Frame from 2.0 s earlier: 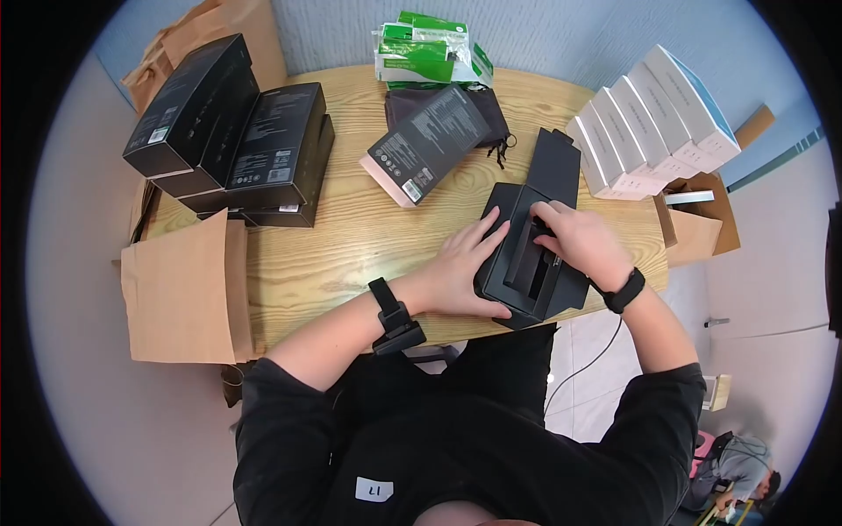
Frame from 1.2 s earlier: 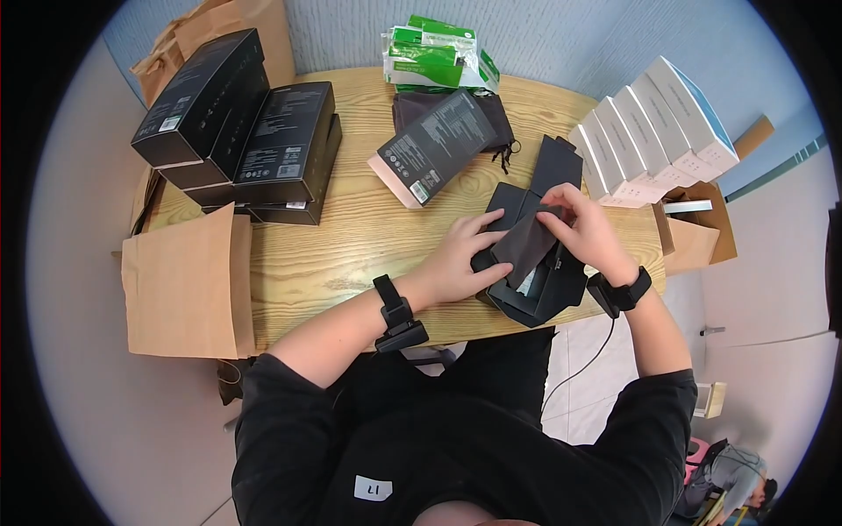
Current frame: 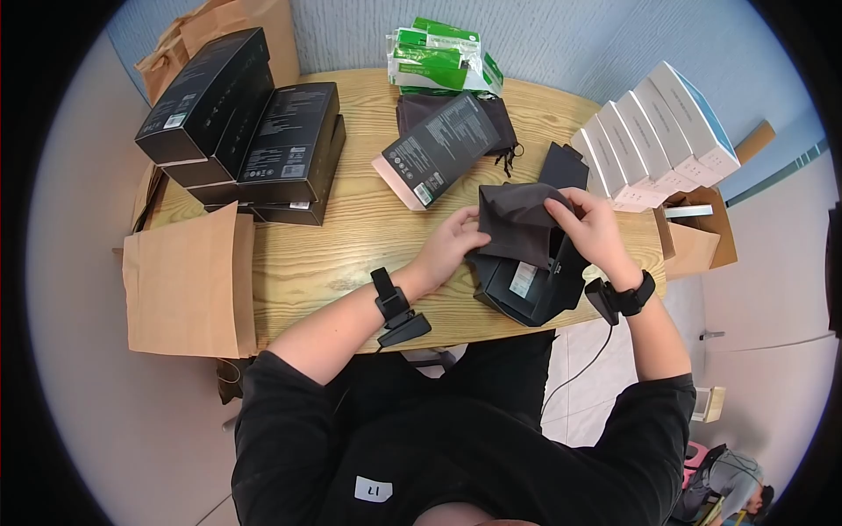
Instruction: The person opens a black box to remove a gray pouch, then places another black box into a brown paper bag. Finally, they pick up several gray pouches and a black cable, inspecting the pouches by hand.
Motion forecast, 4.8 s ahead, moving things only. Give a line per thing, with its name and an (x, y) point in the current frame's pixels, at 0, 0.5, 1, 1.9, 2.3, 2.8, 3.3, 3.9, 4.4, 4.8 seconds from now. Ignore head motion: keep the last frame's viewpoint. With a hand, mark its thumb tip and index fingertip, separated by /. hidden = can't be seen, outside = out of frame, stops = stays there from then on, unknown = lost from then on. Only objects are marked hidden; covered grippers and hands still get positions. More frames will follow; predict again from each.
gray drawstring pouch: (516, 221) (519, 214) (521, 214) (505, 204) (517, 196) (602, 131) (588, 81) (446, 75) (455, 117) (460, 119)
black printed box sleeve: (438, 149) (438, 149) (438, 149) (438, 149) (438, 149) (441, 143) (485, 198) (488, 197) (498, 206) (497, 206)
left hand: (483, 223)/(498, 218) (485, 226)/(494, 221) (479, 215)/(479, 222) (476, 209)/(494, 212) (446, 200)/(448, 188) (431, 174)/(414, 173) (448, 215)/(440, 216) (450, 217)/(458, 177) (456, 229)/(465, 196) (454, 228)/(464, 194)
right hand: (547, 210)/(548, 200) (546, 201)/(551, 203) (560, 201)/(563, 204) (545, 219)/(555, 166) (551, 187)/(540, 174) (633, 106)/(617, 111) (616, 51)/(604, 54) (468, 33)/(458, 42) (498, 110)/(506, 119) (498, 112)/(508, 117)

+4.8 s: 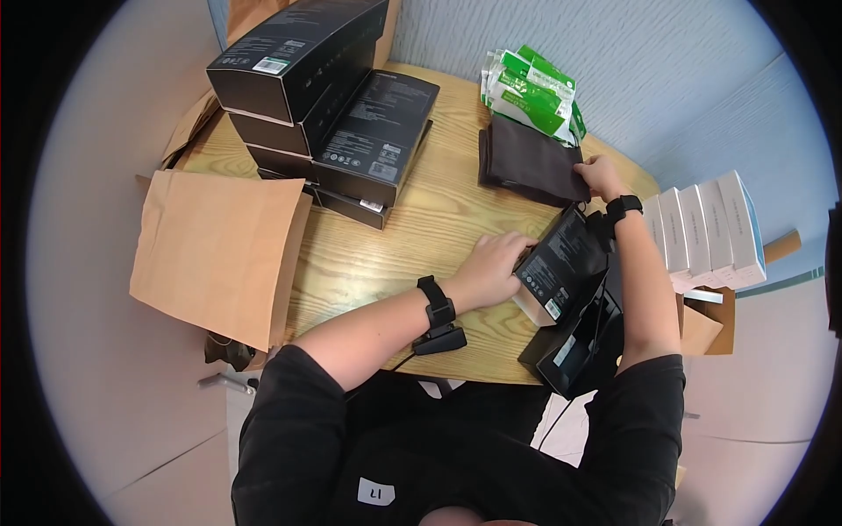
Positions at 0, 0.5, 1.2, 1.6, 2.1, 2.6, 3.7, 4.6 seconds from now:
black flip-lid box: (576, 339) (576, 339) (576, 339) (604, 351) (599, 355) (584, 364) (583, 362) (623, 382)
black printed box sleeve: (560, 264) (562, 265) (560, 262) (587, 286) stops
left hand: (514, 272)/(533, 243) (511, 272)/(532, 236) (511, 264)/(529, 223) (508, 269)/(523, 216) (548, 407)/(581, 355) (535, 406)/(565, 356) (537, 400)/(566, 364) (521, 288)/(508, 239)
right hand: (573, 166)/(580, 173) (576, 174)/(589, 178) (651, 342)/(648, 333) (642, 340)/(628, 317) (606, 321)/(618, 298) (595, 357)/(607, 336) (559, 409)/(576, 380) (582, 415)/(625, 397)

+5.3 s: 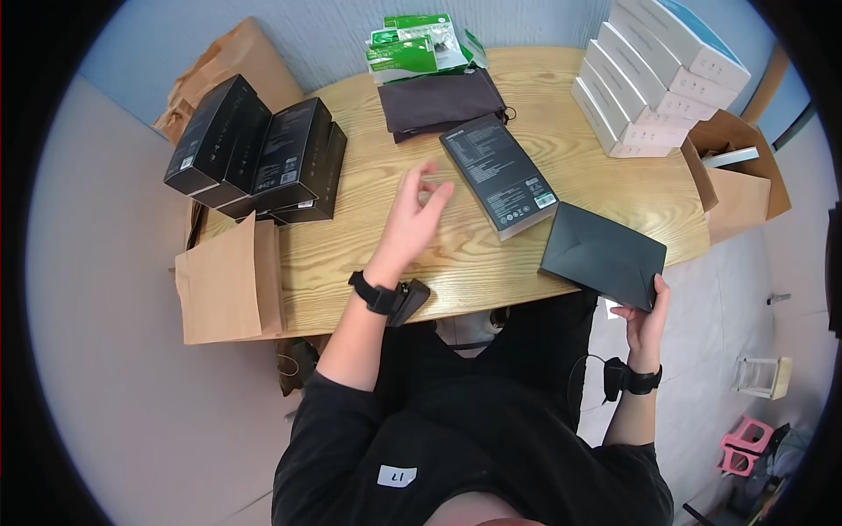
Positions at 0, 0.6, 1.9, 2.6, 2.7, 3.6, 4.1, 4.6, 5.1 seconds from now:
black flip-lid box: (603, 255) (593, 248) (586, 249) hidden hidden hidden hidden hidden hidden
black printed box sleeve: (497, 175) (492, 184) (467, 220) (480, 218) (484, 224) (458, 195) (273, 131) (259, 150) (258, 148)
left hand: (448, 185)/(437, 167) (439, 160)/(447, 172) (416, 219)/(416, 219) (409, 221)/(401, 185) (404, 218)/(408, 189) (388, 197)/(425, 199) (421, 198)/(437, 198) stops
right hand: (660, 275)/(636, 269) (651, 263)/(622, 262) (634, 259)/(615, 251) (547, 227)/(541, 209) (556, 210)/(542, 200) (521, 177)/(492, 177) (278, 132)/(317, 120) (279, 145)/(291, 144) (281, 150)/(281, 152)

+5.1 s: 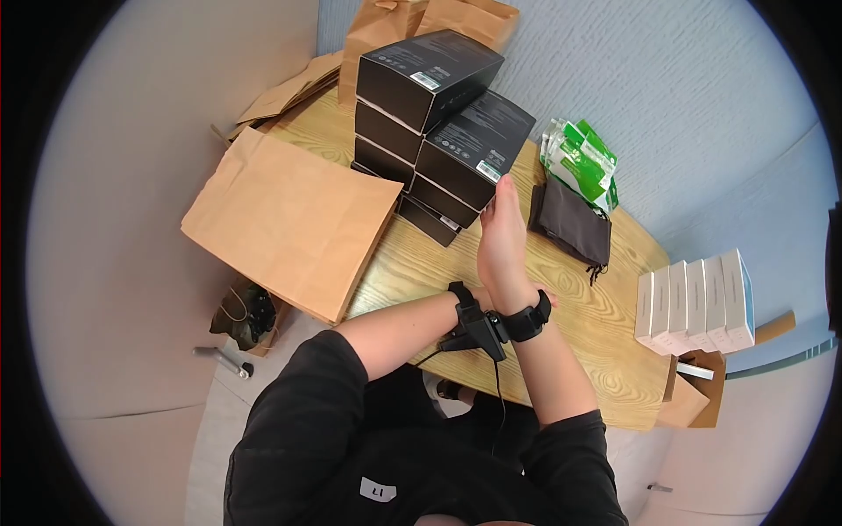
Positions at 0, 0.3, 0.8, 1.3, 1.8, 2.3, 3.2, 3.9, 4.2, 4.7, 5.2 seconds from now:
left hand: (546, 305)/(550, 306) (541, 303)/(547, 302) (552, 296)/(552, 308) (553, 297)/(553, 307) (554, 300)/(553, 309) (554, 301)/(553, 310) (340, 154)/(346, 124) (343, 164)/(357, 161) (344, 108)/(355, 122) (355, 72)/(387, 90) (425, 387)/(429, 396)
right hand: (509, 180)/(491, 172) (508, 179)/(492, 176) (554, 240)/(575, 201) (560, 242)/(567, 211) (564, 239)/(568, 210) (561, 242)/(570, 209) (483, 236)/(488, 210) unknown

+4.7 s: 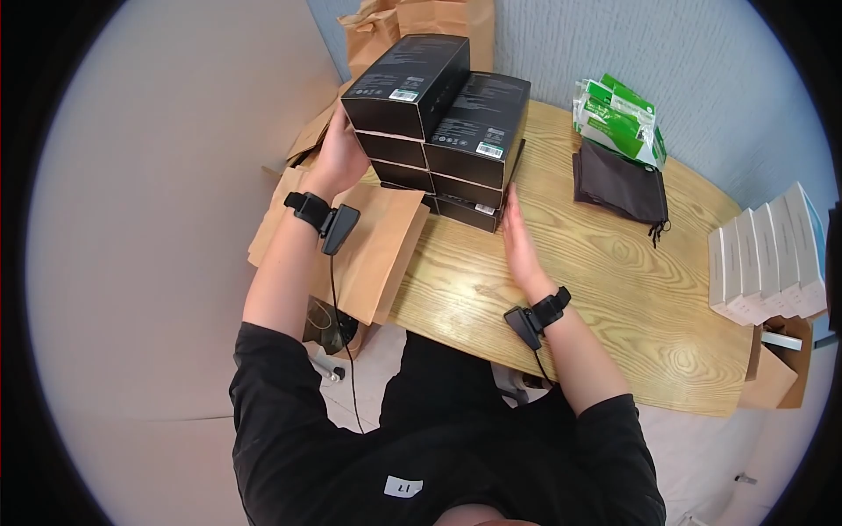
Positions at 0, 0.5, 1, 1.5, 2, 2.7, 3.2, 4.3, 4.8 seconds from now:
black printed box sleeve: (479, 125) (479, 125) (479, 125) (479, 125) (479, 125) (479, 125) (479, 125) (533, 102) (539, 99)
black printed box: (468, 191) (468, 191) (468, 191) (468, 191) (468, 191) (468, 191) (468, 191) (516, 156) (526, 154)
black printed box: (467, 213) (467, 213) (467, 213) (467, 213) (467, 213) (467, 213) (467, 213) (510, 181) (522, 178)
brown paper bag: (450, 21) (450, 21) (459, 18) (511, 31) (506, 32) (509, 33) (528, 3) (708, 302) (717, 277)
left hand: (347, 101)/(386, 105) (439, 365)/(448, 374) (481, 338)/(476, 341) (486, 337)/(481, 339) (338, 278)/(312, 243) (452, 322)/(452, 281) (487, 304)/(453, 248) (541, 205)/(499, 176) (523, 186)/(523, 185)
right hand: (517, 205)/(508, 186) (500, 28)/(507, 2) (479, 6)/(491, 16) (552, 10)/(559, 15) (487, 5)/(511, 1) (519, 16)/(528, 19) outside (780, 317)/(778, 312) (785, 310)/(791, 295)

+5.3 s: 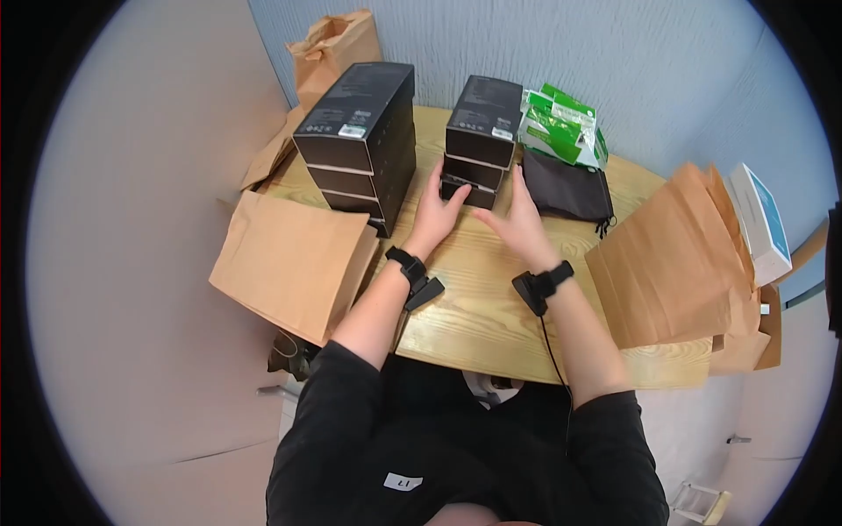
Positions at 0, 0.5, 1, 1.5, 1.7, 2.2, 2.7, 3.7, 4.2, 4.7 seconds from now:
black printed box sleeve: (484, 117) (482, 116) (484, 98) (487, 91) stops
black printed box: (474, 172) (473, 171) (477, 145) (480, 136) stops
black printed box: (470, 195) (471, 192) (473, 166) (477, 158) stops
left hand: (469, 188)/(446, 160) (465, 190)/(445, 164) (455, 193)/(438, 172) (465, 294)/(473, 285) (321, 403)/(337, 390) (570, 75)/(550, 114) (515, 130)/(522, 147) (508, 201)/(515, 208) (517, 210)/(527, 219) (526, 219)/(534, 229)
right hand: (482, 212)/(514, 168) (485, 195)/(505, 170) (478, 166)/(506, 157) (486, 181)/(502, 171) (489, 194)/(493, 186) (495, 213)/(493, 211) (498, 213)/(495, 212) (718, 255)/(732, 242) (702, 271)/(696, 257) (701, 246)/(691, 249)

